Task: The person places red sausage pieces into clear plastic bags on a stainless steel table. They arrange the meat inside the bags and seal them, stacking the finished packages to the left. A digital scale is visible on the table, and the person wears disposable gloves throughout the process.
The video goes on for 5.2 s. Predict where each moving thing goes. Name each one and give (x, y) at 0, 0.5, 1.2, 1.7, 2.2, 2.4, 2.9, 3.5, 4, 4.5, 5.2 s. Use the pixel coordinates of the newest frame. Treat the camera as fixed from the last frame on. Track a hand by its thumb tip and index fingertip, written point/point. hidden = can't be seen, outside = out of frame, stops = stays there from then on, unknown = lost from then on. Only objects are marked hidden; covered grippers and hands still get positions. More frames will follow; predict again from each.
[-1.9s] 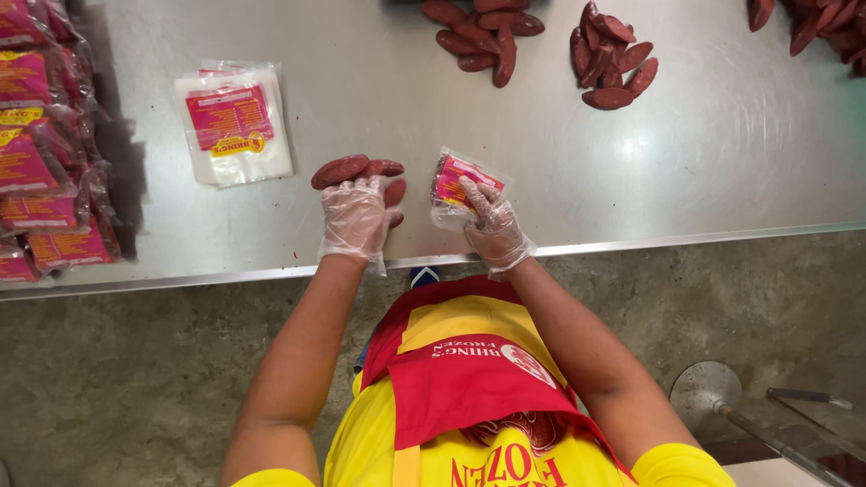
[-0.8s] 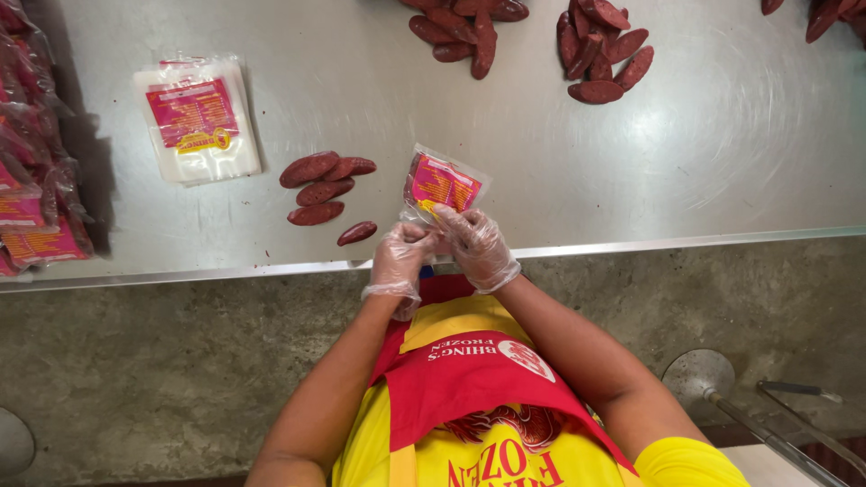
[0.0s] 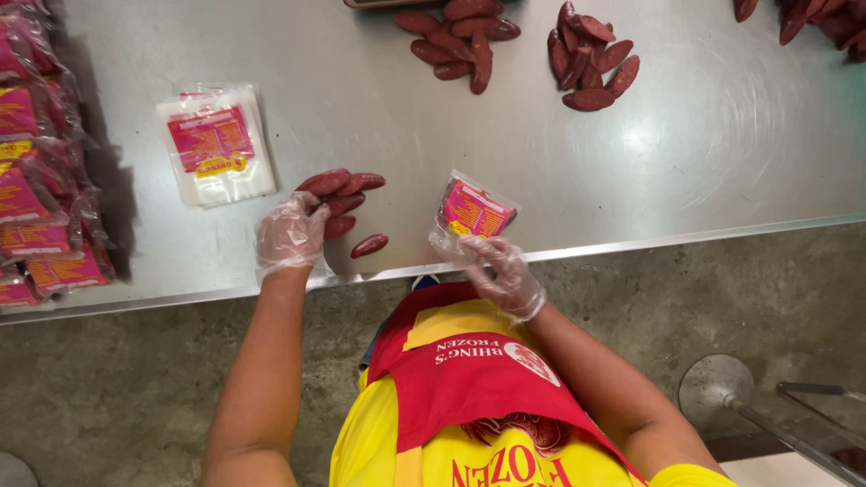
clear bag with pink label: (474, 214) (461, 214) (469, 217) (471, 190) (466, 223) (488, 207) (493, 209) (487, 212) (481, 212) (482, 209) (489, 198)
red sausage slice: (344, 203) (389, 229) hidden hidden hidden hidden hidden hidden hidden hidden hidden
red sausage slice: (369, 245) (369, 245) (369, 245) (369, 245) (374, 244) (383, 245) (393, 235) (451, 269) hidden hidden hidden
red sausage slice: (337, 226) (337, 226) (337, 226) (337, 226) (337, 226) (337, 226) (337, 226) (337, 226) (337, 226) (331, 229) (417, 246)
left hand: (328, 212)/(321, 205) (385, 235)/(383, 230) (462, 253)/(458, 253) (431, 220)/(438, 209) (381, 266)/(388, 243) (375, 260)/(391, 242) (386, 238)/(380, 231) (442, 282)/(433, 276) (460, 242)/(458, 234) (378, 231)/(377, 230) (415, 257)/(419, 253)
right hand: (478, 265)/(464, 238) (481, 222)/(475, 222) (469, 190)/(454, 176) (439, 219)/(418, 204) (479, 164)/(459, 159) (460, 232)/(458, 203) (494, 244)/(502, 214) (479, 251)/(480, 225) (476, 252)/(470, 229) (473, 247)/(474, 218) (467, 234)/(465, 201)

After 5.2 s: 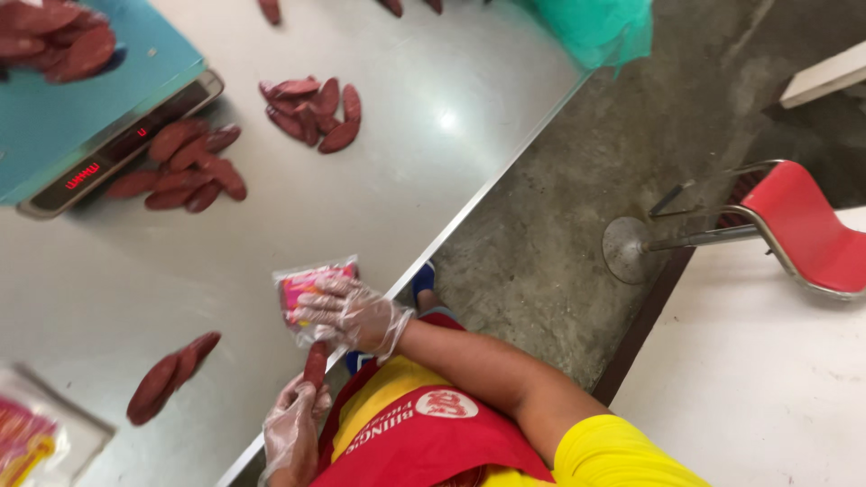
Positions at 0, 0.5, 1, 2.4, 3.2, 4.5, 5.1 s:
clear bag with pink label: (315, 294) (322, 302) (312, 318) (320, 319) stops
red sausage slice: (153, 388) (153, 388) (160, 411) hidden hidden hidden hidden
red sausage slice: (199, 350) (199, 350) (199, 350) (199, 350) (282, 375) hidden hidden
left hand: (308, 385)/(312, 376) (314, 340)/(304, 335) (173, 412)/(140, 414) (339, 337)/(351, 344) (274, 404)/(267, 397) (350, 339)/(359, 338) (259, 398)/(256, 388)
right hand: (323, 336)/(297, 315) (327, 352)/(300, 331) (325, 350)/(298, 341) (348, 356)/(329, 343) (347, 338)/(328, 321) (350, 354)/(331, 341) (347, 350)/(330, 333)

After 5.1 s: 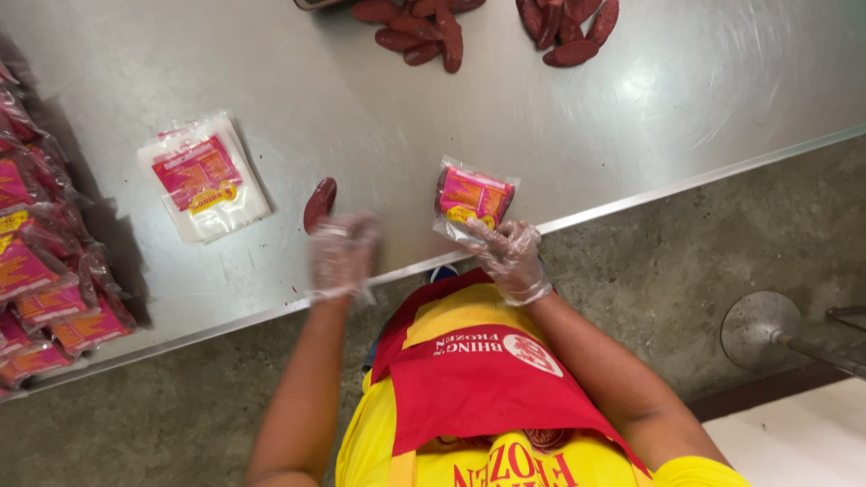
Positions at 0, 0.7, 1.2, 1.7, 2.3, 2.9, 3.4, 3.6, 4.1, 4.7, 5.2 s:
clear bag with pink label: (472, 200) (475, 195) (475, 194) (484, 191) (482, 217) (493, 198) (488, 211) (486, 245) (429, 218) (454, 229) (463, 214)
red sausage slice: (319, 204) (458, 254) hidden hidden hidden hidden hidden hidden hidden hidden hidden
left hand: (373, 235)/(373, 225) (453, 259)/(459, 251) (451, 228)/(451, 226) (475, 220)/(460, 184) (463, 222)/(467, 205) (495, 193)/(500, 199) (447, 244)/(422, 169) (471, 229)/(480, 220) (399, 193)/(413, 187) (450, 237)/(453, 232) (439, 209)/(438, 197)
right hand: (472, 243)/(471, 218) (467, 234)/(457, 213) (465, 235)/(458, 211) (497, 230)/(485, 187) (511, 207)/(493, 176) (542, 178)/(519, 157) (489, 176)/(447, 186) (451, 207)/(434, 224) (428, 195)/(425, 191) (476, 215)/(474, 220) (471, 189)/(460, 177)

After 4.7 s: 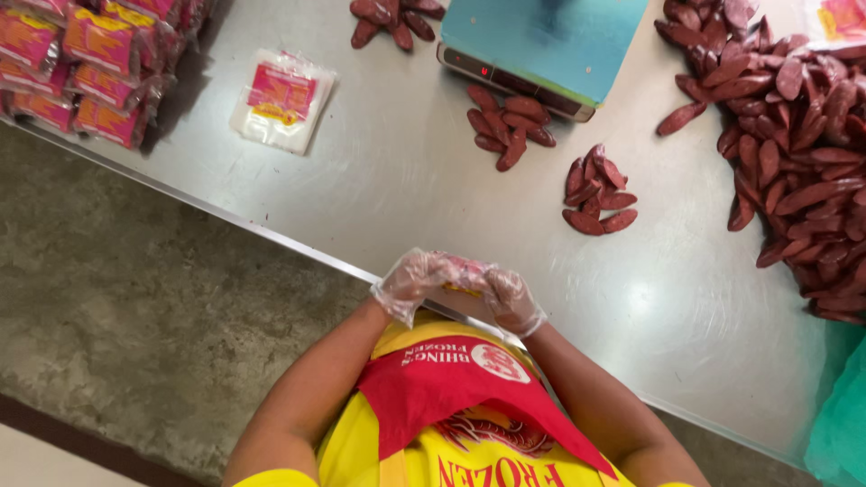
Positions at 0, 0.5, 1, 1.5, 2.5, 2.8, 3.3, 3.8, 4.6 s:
clear bag with pink label: (461, 275) (473, 270) (482, 252) (374, 182) outside stops
clear bag with pink label: (281, 100) (281, 100) (281, 100) (281, 100) (281, 100) (281, 100) (281, 100) (281, 100) (310, 97)
bunch of red sausage slices: (394, 18) (394, 18) (394, 18) (394, 18) (394, 18) outside (419, 173) (356, 190) (356, 190)
left hand: (454, 278)/(458, 276) (469, 251)/(474, 244) (477, 264)/(476, 239) (359, 182)/(367, 177) outside outside (434, 160)/(442, 159) (424, 155)/(439, 139) (310, 116)/(304, 117)
right hand: (480, 278)/(478, 280) (485, 259)/(483, 246) (526, 241)/(521, 238) (552, 246)/(550, 247) (520, 234)/(524, 233) (525, 235)/(528, 232) (529, 234)/(532, 229) (537, 237)/(539, 236) (351, 166)/(350, 152)

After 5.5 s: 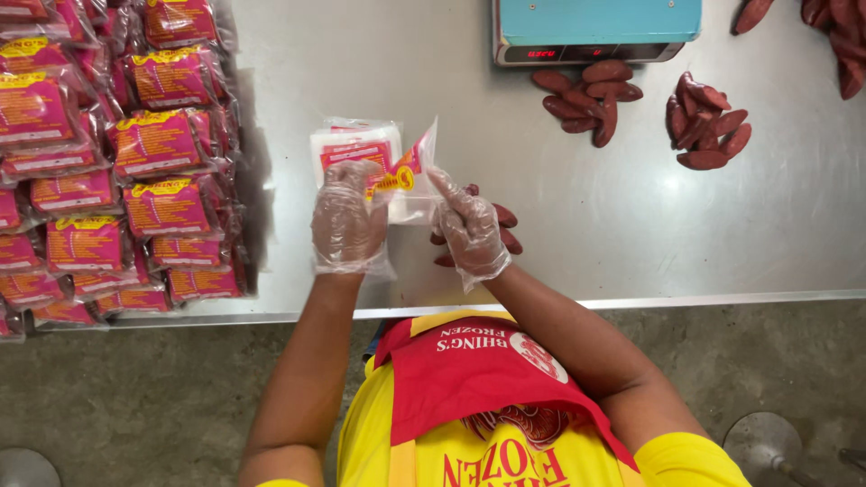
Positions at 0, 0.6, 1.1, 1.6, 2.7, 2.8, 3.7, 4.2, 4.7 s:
clear bag with pink label: (403, 173) (561, 207) (621, 218) (607, 236) (601, 249) (601, 253) (597, 256) (603, 246) (595, 249)
red sausage slice: hidden hidden (417, 202) (561, 293) hidden hidden hidden hidden hidden
red sausage slice: hidden hidden (451, 213) (451, 213) (451, 213) (451, 213) (501, 295) hidden hidden
left hand: (383, 190)/(374, 171) (527, 228)/(537, 208) (421, 214)/(409, 199) (558, 304)/(556, 303) (543, 263)/(543, 251) (537, 276)/(534, 258) (514, 298)/(505, 305) (538, 287)/(540, 295) (471, 229)/(461, 231)
right hand: (442, 208)/(426, 167) (549, 227)/(535, 211) (599, 222)/(596, 206) (570, 249)/(571, 229) (573, 264)/(568, 233) (572, 274)/(569, 238) (567, 273)/(566, 246) (563, 271)/(562, 250) (570, 283)/(563, 253)

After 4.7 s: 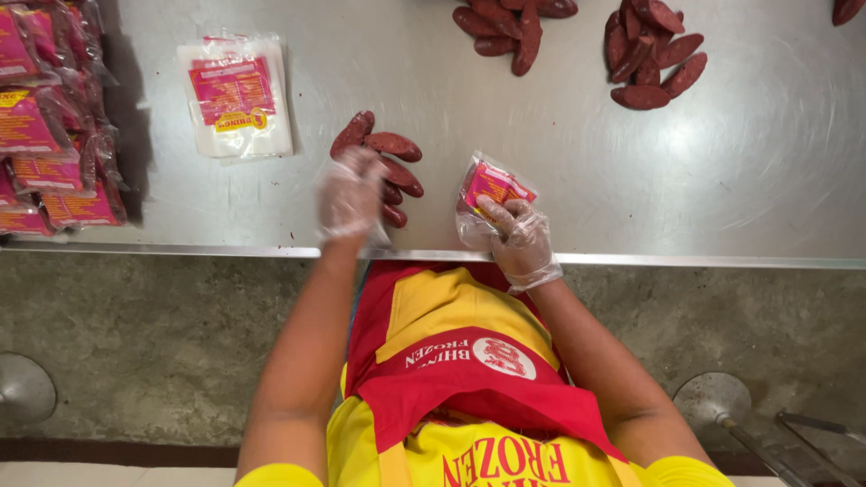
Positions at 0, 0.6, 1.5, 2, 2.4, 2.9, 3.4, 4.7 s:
red sausage slice: (352, 134) (423, 239) hidden hidden hidden hidden hidden hidden
red sausage slice: (401, 177) (401, 177) (401, 177) (409, 188) (425, 235) (477, 247) hidden hidden
left hand: (385, 178)/(378, 179) (406, 242)/(407, 225) (486, 254)/(495, 244) (409, 174)/(416, 172) (427, 237)/(428, 246) (482, 258)/(471, 243) (465, 230)/(471, 216) (371, 239)/(353, 222)
right hand: (496, 235)/(482, 202) (508, 237)/(503, 197) (500, 266)/(498, 229) (508, 227)/(503, 221) (510, 223)/(500, 213) (514, 183)/(507, 178) (466, 234)/(449, 224) (490, 248)/(485, 223)

